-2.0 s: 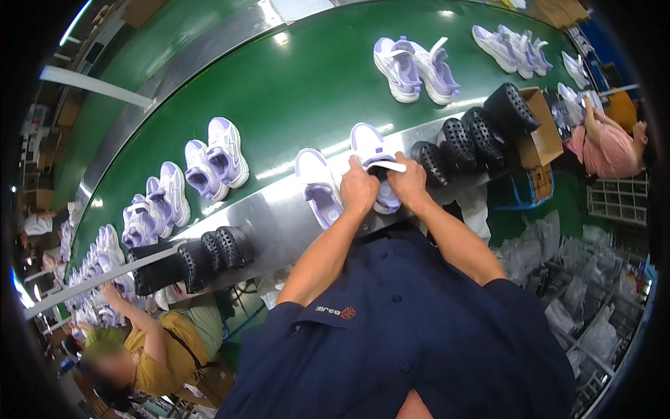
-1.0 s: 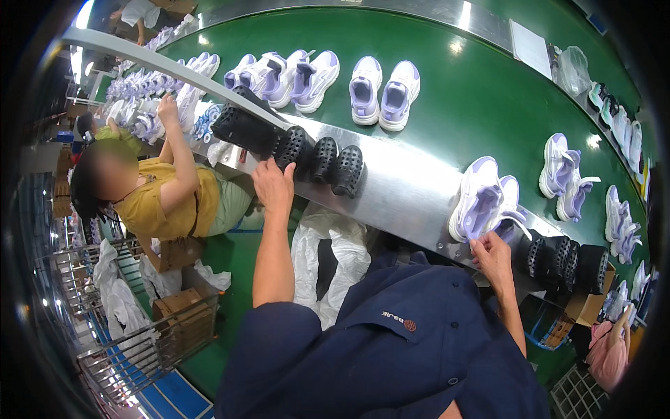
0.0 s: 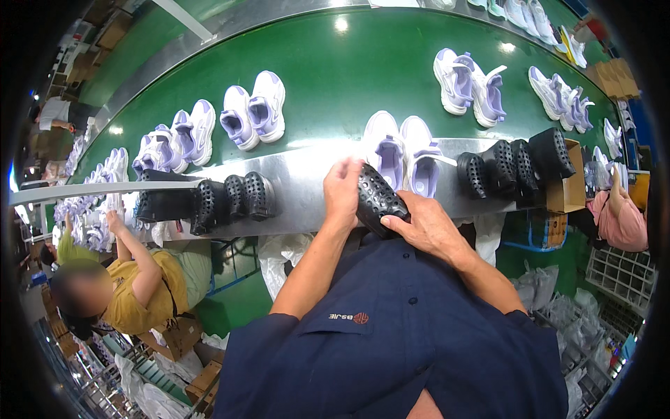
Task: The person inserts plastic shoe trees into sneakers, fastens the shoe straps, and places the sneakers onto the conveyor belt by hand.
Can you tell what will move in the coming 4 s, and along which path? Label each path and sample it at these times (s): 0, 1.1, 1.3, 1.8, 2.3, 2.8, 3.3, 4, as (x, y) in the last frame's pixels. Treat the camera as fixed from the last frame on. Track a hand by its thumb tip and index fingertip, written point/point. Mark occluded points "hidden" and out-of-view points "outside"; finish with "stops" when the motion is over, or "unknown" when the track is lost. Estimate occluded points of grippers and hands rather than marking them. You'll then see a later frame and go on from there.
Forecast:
white and lavender sneaker: (383, 149) (383, 149) (383, 149) (383, 149) (387, 143) (383, 138) (372, 157) (369, 162)
black perforated shoe tree: (381, 201) (375, 163) (385, 158) (371, 197) (408, 187) (386, 176) (367, 168) (367, 175)
black perforated shoe tree: (377, 192) (319, 181) (242, 186) (205, 206) stops
left hand: (356, 158)/(362, 160) (332, 199)/(309, 184) (256, 196)/(226, 190) (337, 180)/(325, 163) (394, 151)/(387, 135) (386, 156)/(387, 152) (352, 176)/(346, 164) (358, 177)/(350, 161)
right hand: (387, 218)/(401, 204) (386, 184)/(390, 165) (396, 181)/(398, 165) (390, 213)/(388, 197) (421, 199)/(438, 195) (382, 178)/(383, 168) (383, 179)/(386, 158) (379, 151)/(378, 128)

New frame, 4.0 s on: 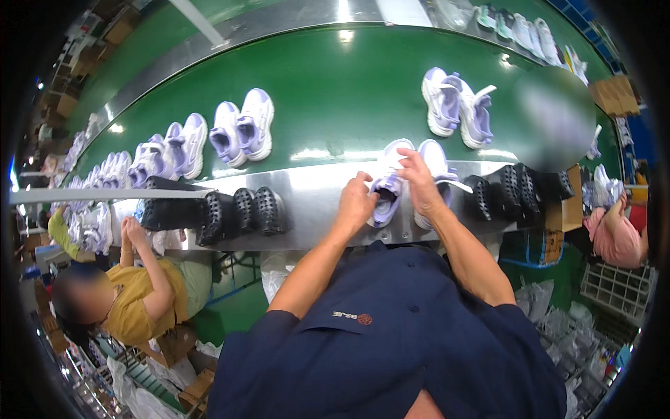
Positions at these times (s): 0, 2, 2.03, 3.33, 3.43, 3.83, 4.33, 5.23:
white and lavender sneaker: (389, 182) (266, 126) stops
white and lavender sneaker: (441, 102) (396, 148) (396, 159) (386, 173) stops
white and lavender sneaker: (473, 114) (433, 147) (433, 157) (427, 167) (431, 173) (437, 171) (437, 174) (434, 177)
left hand: (375, 196)/(368, 180) (368, 189)/(364, 164) (377, 185)/(374, 157) (421, 168)/(419, 168) (419, 169)/(416, 169) (431, 182)/(434, 167) (422, 201)/(409, 178) (223, 224)/(211, 226)
right hand: (398, 173)/(398, 151) (406, 188)/(408, 181) (405, 194)/(406, 187) (444, 202)/(455, 208) (443, 209)/(454, 217) (435, 199)/(444, 194) (437, 195)/(446, 187) (415, 214)/(419, 213)

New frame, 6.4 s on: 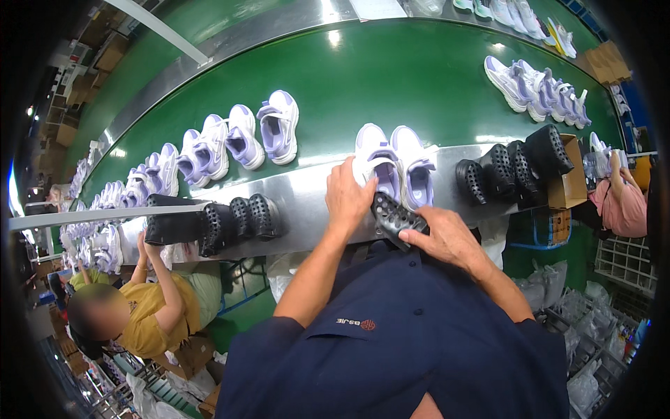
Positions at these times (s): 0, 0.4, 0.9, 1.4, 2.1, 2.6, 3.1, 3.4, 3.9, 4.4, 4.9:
white and lavender sneaker: (376, 162) (370, 170) (372, 175) (381, 178) (380, 183) (374, 173) (371, 171) (376, 172) (376, 195) (376, 205) (375, 206)
black perforated shoe tree: (398, 218) (388, 188) (387, 182) (384, 187) hidden hidden hidden hidden hidden hidden hidden
left hand: (375, 183)/(362, 163) (372, 171)/(373, 163) (375, 172)/(379, 165) (377, 194)/(371, 157) (364, 194)/(355, 183) (374, 182)/(380, 168) (384, 190)/(384, 186) (384, 200)/(387, 193) (349, 219)/(346, 202) (340, 216)/(346, 192) (338, 210)/(357, 184)
right hand: (405, 236)/(419, 221) (395, 201)/(413, 192) (392, 201)/(389, 184) (389, 195)/(404, 182) (384, 187)/(373, 183) (392, 178)/(388, 160) (400, 170)/(398, 169) (403, 176)/(400, 172) (394, 217)/(394, 213) (387, 218)/(384, 211) (380, 201)/(382, 203)

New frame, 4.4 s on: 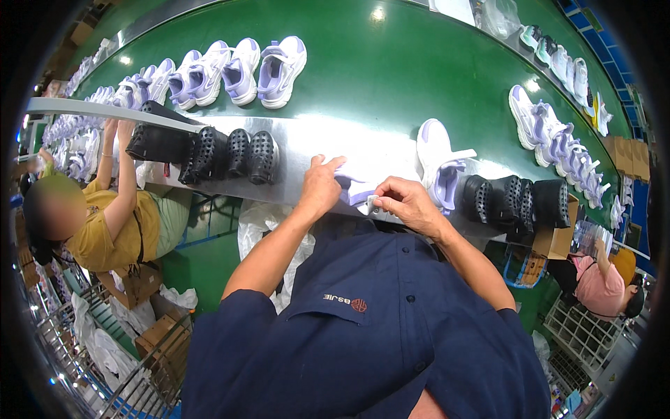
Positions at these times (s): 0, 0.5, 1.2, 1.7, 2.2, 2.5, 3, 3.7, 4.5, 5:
white and lavender sneaker: (368, 183) (368, 184) (372, 157) (375, 152) (368, 149) stops
white and lavender sneaker: (439, 164) (439, 164) (439, 164) (439, 164) (439, 164) (446, 167) (447, 166) (439, 170) (421, 160) (419, 173)
left hand: (326, 182)/(341, 159) (328, 175)/(357, 156) (348, 183)/(338, 173) (372, 179)/(374, 173) (348, 189)/(361, 173) (413, 190)/(411, 168) (420, 181)/(423, 162) (422, 194)/(409, 189) (407, 181)/(392, 181) (399, 174)/(390, 187)
right hand: (378, 201)/(377, 193) (376, 181)/(376, 184) (388, 158)/(396, 155) (371, 180)/(375, 193) (371, 194)/(368, 191) (453, 174)/(459, 161) (433, 176)/(433, 166) (412, 188)/(424, 187) (406, 190)/(407, 187) (419, 150)/(419, 160)

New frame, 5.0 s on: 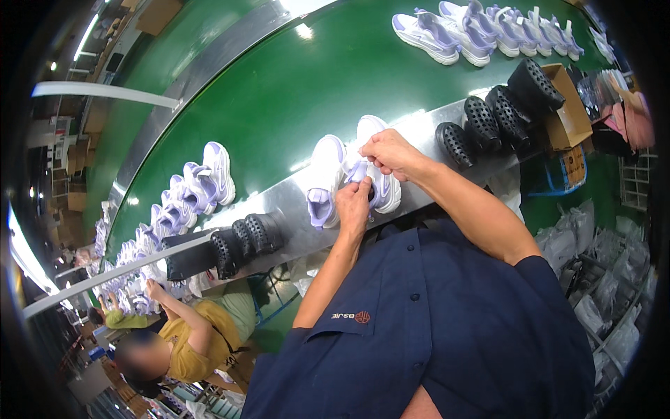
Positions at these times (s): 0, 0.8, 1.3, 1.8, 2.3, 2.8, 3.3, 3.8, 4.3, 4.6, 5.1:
white and lavender sneaker: (325, 181) (325, 181) (325, 181) (325, 181) (329, 180) (331, 169) (242, 161) stops
white and lavender sneaker: (376, 168) (374, 165) (372, 165) (378, 162) (379, 164) (362, 153) (271, 142) stops
white and lavender sneaker: (426, 38) (426, 38) (426, 38) (426, 38) (426, 38) (426, 38) (426, 38) (403, 42) (358, 107) (338, 190) (324, 185)
white and lavender sneaker: (465, 34) (465, 34) (465, 34) (465, 34) (465, 34) (465, 34) (465, 34) (424, 31) (393, 95) (362, 153) (376, 161)
left hand: (367, 178)/(368, 193) (364, 180)/(370, 193) (367, 183)/(366, 191) (371, 186)/(360, 182) (332, 225)/(334, 212) (373, 204)/(367, 188) (284, 182)/(276, 160) (351, 306)/(344, 300) (345, 202)/(330, 183) (334, 178)/(315, 148) (366, 161)/(353, 161)
right hand: (360, 150)/(367, 157) (377, 169)/(380, 175) (381, 177)/(384, 182) (384, 181)/(389, 173) (386, 183)/(392, 172) (375, 172)/(382, 170) (448, 78)/(442, 53) (433, 46)/(435, 46) (386, 113)/(389, 109) (370, 190)/(371, 186) (512, 139)/(527, 140)

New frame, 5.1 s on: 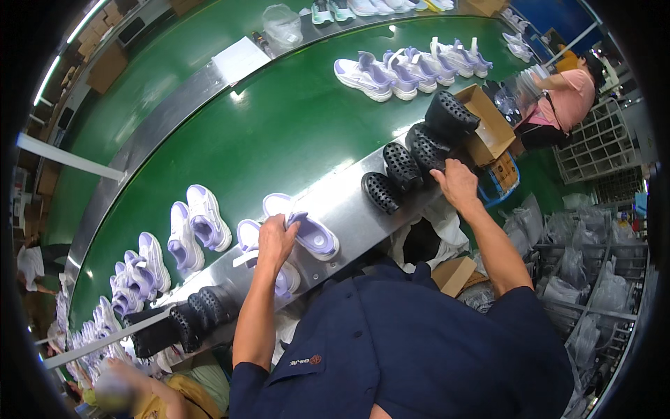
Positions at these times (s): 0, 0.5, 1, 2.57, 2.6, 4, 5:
white and lavender sneaker: (262, 257) (262, 257) (262, 257) (274, 237) (277, 236) (265, 247) (269, 249)
white and lavender sneaker: (303, 226) (294, 227) (298, 216) (279, 228) stops
black perforated shoe tree: (428, 150) (330, 230) (325, 215) hidden hidden hidden hidden
black perforated shoe tree: (186, 327) (186, 327) (186, 327) (181, 324) (178, 324) (285, 241) (277, 255)
left hand: (297, 224)/(285, 226) (307, 215)/(302, 218) (324, 225)/(297, 199) (192, 323)/(180, 328) (191, 328)/(179, 333) (273, 235)/(275, 229) (279, 261)/(260, 253)
right hand: (434, 170)/(450, 166) (339, 235)/(358, 229) (333, 220)/(341, 207) (308, 239)/(313, 236) (311, 242)/(315, 238) (293, 255)/(290, 238) (271, 247)/(266, 229)

